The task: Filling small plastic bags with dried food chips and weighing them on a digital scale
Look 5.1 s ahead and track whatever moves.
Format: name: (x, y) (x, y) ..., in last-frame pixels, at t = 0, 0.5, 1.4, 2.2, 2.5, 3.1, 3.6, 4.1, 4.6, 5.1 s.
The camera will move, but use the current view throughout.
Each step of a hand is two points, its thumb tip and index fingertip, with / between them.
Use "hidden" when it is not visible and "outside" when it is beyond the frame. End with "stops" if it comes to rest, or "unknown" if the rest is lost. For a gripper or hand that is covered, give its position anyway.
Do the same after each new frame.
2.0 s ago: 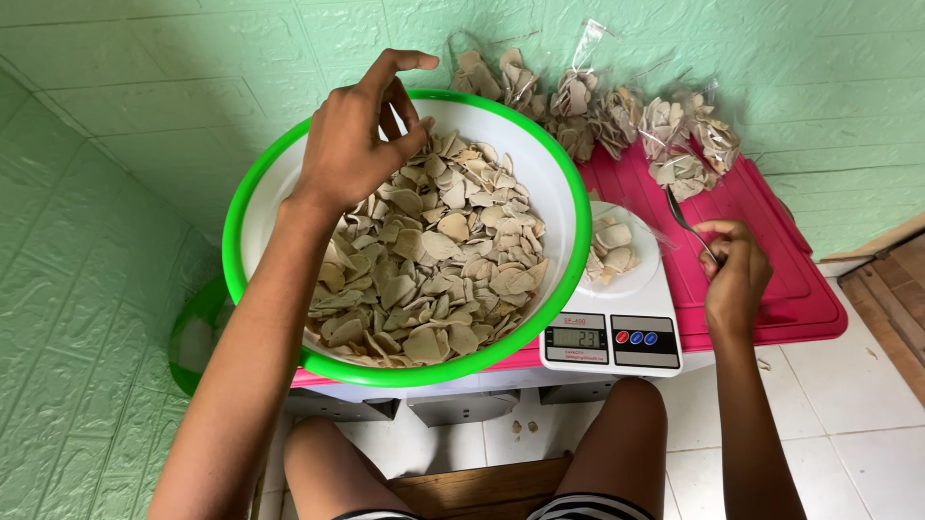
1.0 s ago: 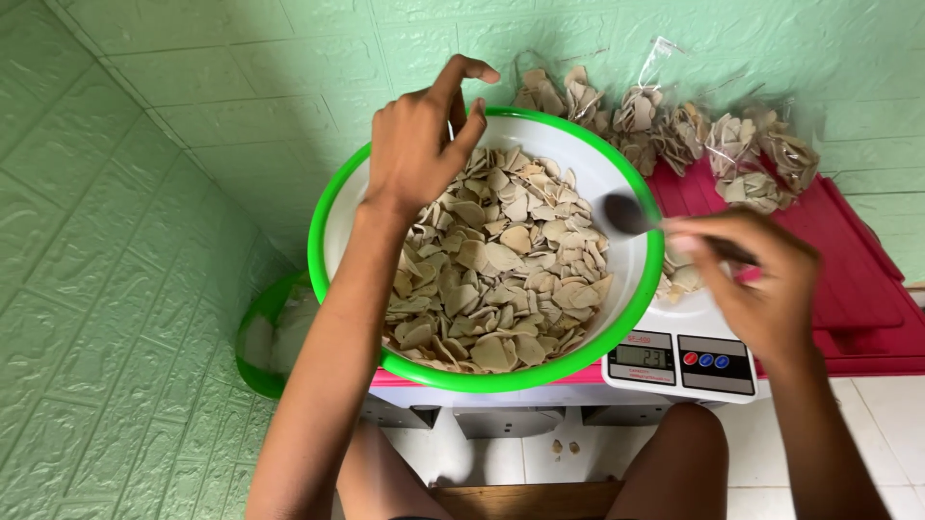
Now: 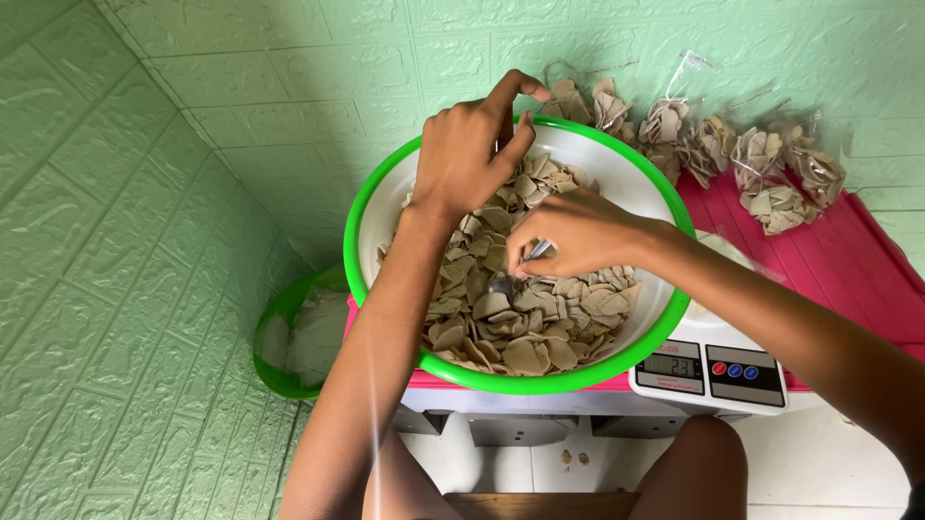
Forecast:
metal spoon: (517, 269) (662, 215) (826, 252) (782, 198) (686, 214) (538, 248) (497, 229) (577, 210) (816, 233) (809, 245)
left hand: (524, 116)/(535, 97) (525, 112)/(543, 89) (545, 125)/(564, 116) (536, 116)/(555, 116) (533, 114)/(552, 114) (525, 112)/(533, 112) (522, 109)/(532, 111) (522, 105)/(536, 109) (537, 109)/(552, 118) (539, 111)/(552, 122)
right hand: (525, 267)/(518, 276) (691, 218)/(672, 216) (859, 242)/(850, 253) (827, 208)/(808, 197) (735, 223)/(706, 210) (561, 233)/(555, 246) (526, 230)/(511, 234) (617, 215)/(594, 206) (867, 243)/(846, 231) (862, 251)/(831, 240)

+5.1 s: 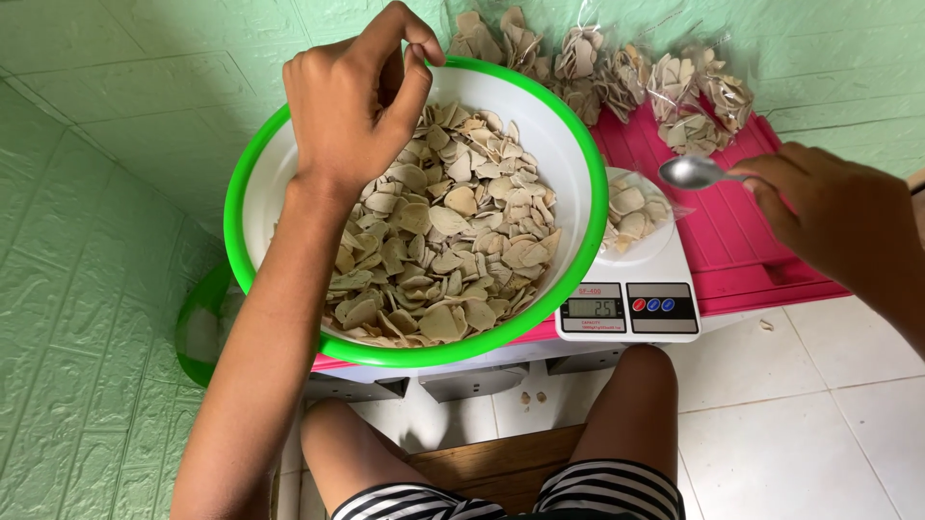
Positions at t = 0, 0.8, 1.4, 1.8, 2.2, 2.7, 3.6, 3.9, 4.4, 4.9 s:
metal spoon: (717, 175) (606, 145) (501, 187) (459, 189) (415, 199) (397, 191) (386, 191) (400, 175) (647, 136) (709, 196)
left hand: (409, 48)/(427, 62) (396, 41)/(418, 54) (389, 46)/(407, 55) (381, 44)/(399, 56) (380, 40)/(395, 53) (378, 42)/(395, 53) (383, 44)/(400, 54) (379, 42)/(398, 54) (396, 44)/(419, 59) (409, 58)/(434, 72)
right hand: (763, 176)/(736, 168) (652, 145)/(629, 141) (529, 173)/(518, 179) (479, 176)/(475, 180) (435, 189)/(435, 189) (427, 184)/(413, 188) (425, 189)/(393, 197) (440, 173)/(409, 167) (700, 151)/(661, 132) (760, 206)/(718, 189)

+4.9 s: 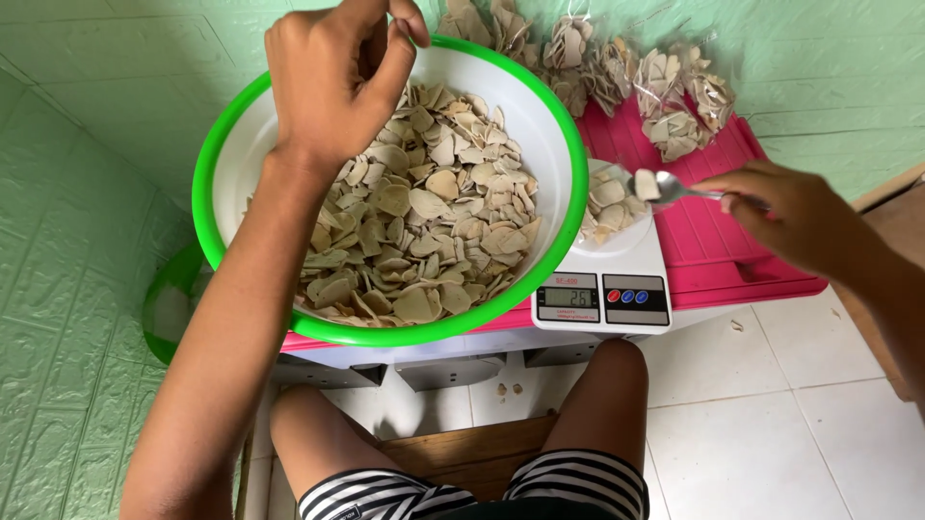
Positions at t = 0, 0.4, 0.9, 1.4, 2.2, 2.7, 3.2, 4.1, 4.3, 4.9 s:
metal spoon: (687, 191) (691, 181) (675, 184) (674, 169) (625, 146) (619, 150) (621, 165) (800, 61) (792, 86) (774, 145)
clear plastic bag filled with chips: (611, 204) (611, 204) (611, 204) (611, 204) (611, 204) (610, 201) (611, 203) (741, 108) (733, 110) (713, 114)
left hand: (391, 26)/(417, 43) (390, 25)/(413, 42) (387, 26)/(411, 43) (385, 26)/(408, 44) (383, 23)/(405, 42) (382, 22)/(404, 41) (376, 19)/(400, 37) (371, 11)/(394, 30) stops
right hand: (734, 202)/(695, 183) (748, 196)/(711, 176) (717, 199)/(690, 180) (708, 191)/(688, 165) (621, 179)/(618, 167) (621, 181)/(618, 163) (621, 173)/(633, 176) (831, 83)/(828, 56) unknown

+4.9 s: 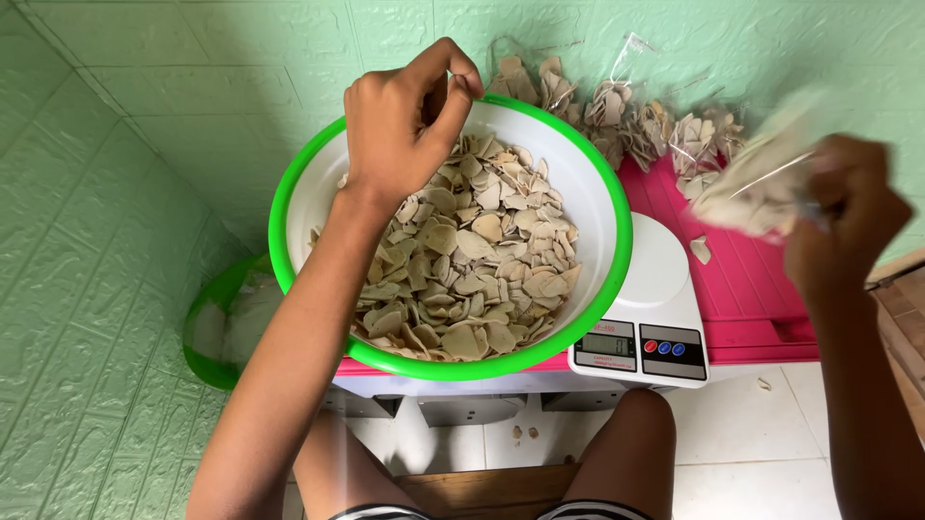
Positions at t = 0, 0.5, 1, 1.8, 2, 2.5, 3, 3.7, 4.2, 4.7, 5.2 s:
metal spoon: (812, 211) (682, 234) (799, 245) (725, 211) (717, 176) (500, 169) (496, 168) (718, 223) (730, 193) (695, 203) (770, 101)
clear plastic bag filled with chips: (757, 181) (651, 256) (649, 263) (649, 263) (649, 263) (649, 263) (649, 263) (649, 263) (649, 263) (653, 259) (753, 119)
left hand: (454, 83)/(469, 96) (457, 85)/(472, 99) (457, 83)/(469, 101) (439, 72)/(450, 86) (443, 78)/(458, 91) (437, 81)/(448, 94) (434, 79)/(445, 88) (458, 81)/(476, 97) (462, 85)/(477, 100) (462, 87)/(477, 104) (471, 99)/(487, 108)
right hand: (816, 179)/(813, 166) (673, 237)/(671, 214) (764, 253)/(758, 238) (745, 237)/(745, 222) (735, 202)/(734, 192) (549, 161)/(521, 164) (529, 164)/(514, 164) (754, 223)/(741, 225) (773, 213)/(759, 202) (668, 226)/(673, 211) (809, 112)/(791, 91)

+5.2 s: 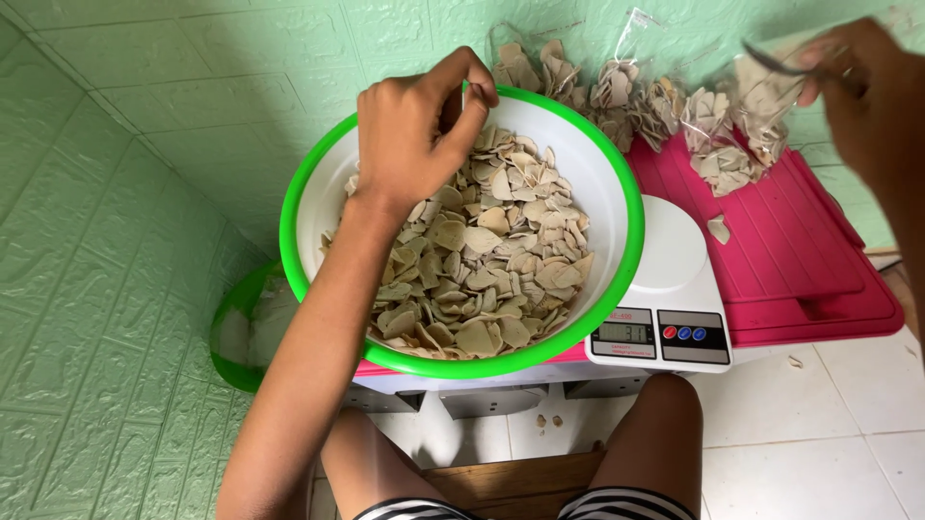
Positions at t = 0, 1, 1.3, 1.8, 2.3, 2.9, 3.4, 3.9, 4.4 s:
metal spoon: (788, 68) (606, 1) (263, 63) (262, 169) (278, 175) (249, 152) (295, 152) (461, 60) (478, 70)
clear plastic bag filled with chips: (769, 90) (660, 178) stops
small clear plastic bag: hidden hidden hidden hidden hidden (171, 253) (200, 128) (419, 24) (465, 107)
left hand: (470, 94)/(486, 101) (450, 70)/(468, 83) (302, 120)/(343, 120) (231, 290)/(245, 293) (317, 316)/(301, 322) (165, 265)/(174, 266) (206, 130)/(196, 130) (449, 61)/(429, 45) (450, 42)/outside
right hand: (830, 76)/(809, 56) (628, 10)/outside (306, 57)/(294, 68) (291, 153)/(289, 175) (307, 156)/(299, 175) (259, 130)/(271, 139) (350, 149)/(337, 165) (501, 107)/(487, 88) (500, 134)/(494, 84)

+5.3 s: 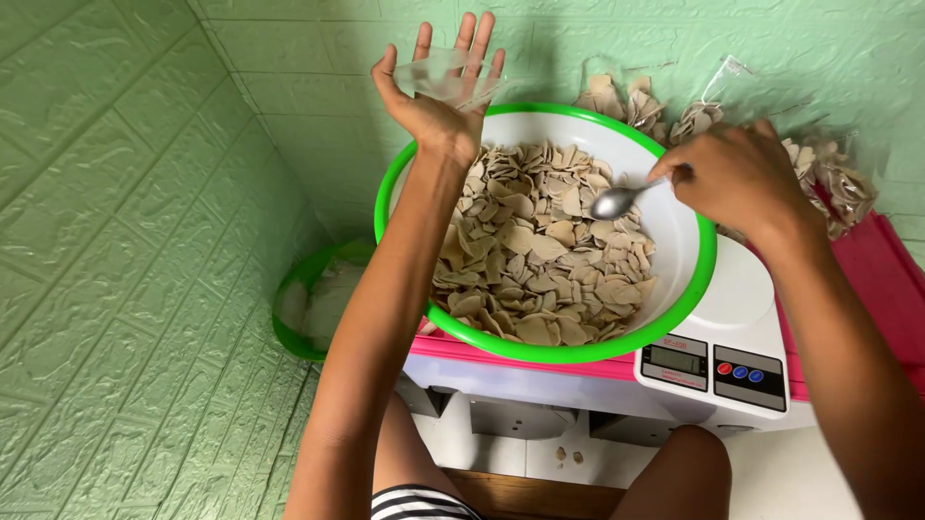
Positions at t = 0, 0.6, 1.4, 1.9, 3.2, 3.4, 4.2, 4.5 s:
metal spoon: (630, 195) (611, 199) (556, 253) (575, 206) (620, 51) (653, 216) (586, 270) (584, 262)
small clear plastic bag: (451, 79) (464, 71) (465, 80) (463, 83) (476, 83) (480, 92) (484, 102) (487, 106)
left hand: (393, 49)/(428, 31) (397, 48)/(443, 46) (403, 47)/(454, 38) (400, 55)/(439, 35) (422, 91)/(447, 86) (428, 81)/(453, 70) (430, 88)/(458, 71) (429, 90)/(458, 72)
right hand: (690, 173)/(648, 178) (671, 168)/(628, 180) (572, 237)/(547, 255) (617, 192)/(589, 193) (675, 55)/(663, 65) (677, 189)/(661, 196) (564, 296)/(560, 299) (570, 283)/(555, 280)

